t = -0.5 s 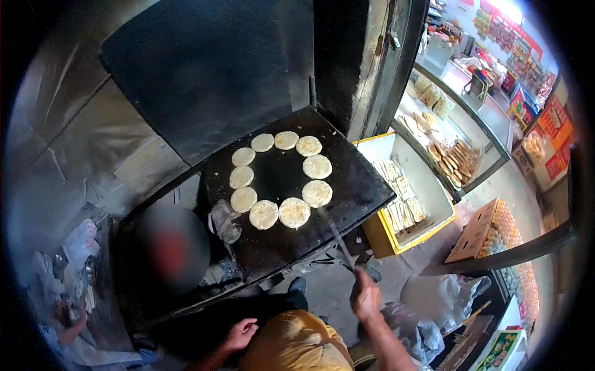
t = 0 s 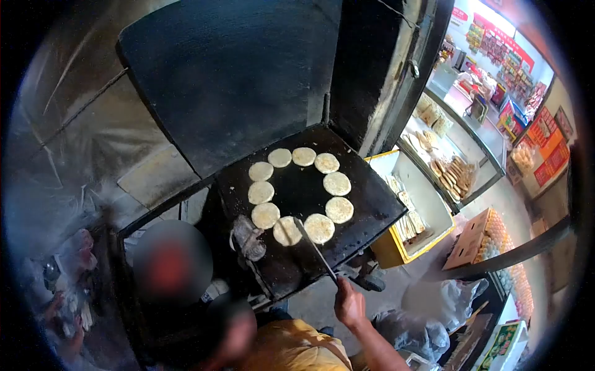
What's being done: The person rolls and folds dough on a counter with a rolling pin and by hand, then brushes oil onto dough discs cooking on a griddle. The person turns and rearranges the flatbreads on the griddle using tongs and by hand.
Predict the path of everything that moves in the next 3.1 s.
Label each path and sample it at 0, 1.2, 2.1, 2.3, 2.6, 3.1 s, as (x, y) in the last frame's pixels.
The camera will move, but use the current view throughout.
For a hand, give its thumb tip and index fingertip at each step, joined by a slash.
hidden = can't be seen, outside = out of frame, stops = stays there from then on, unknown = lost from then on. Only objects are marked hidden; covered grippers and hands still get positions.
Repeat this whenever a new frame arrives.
long metal tongs: (317, 251) (312, 218) (365, 341) (372, 358) outside (395, 357)
left hand: (250, 325)/(251, 319) (212, 278)/(211, 286) (301, 325)/(301, 319) (294, 332)/(290, 327) (329, 343)/(324, 337) (328, 322)/(321, 321)
right hand: (341, 294)/(338, 278) (309, 257)/(312, 251) outside outside outside (396, 370)/outside

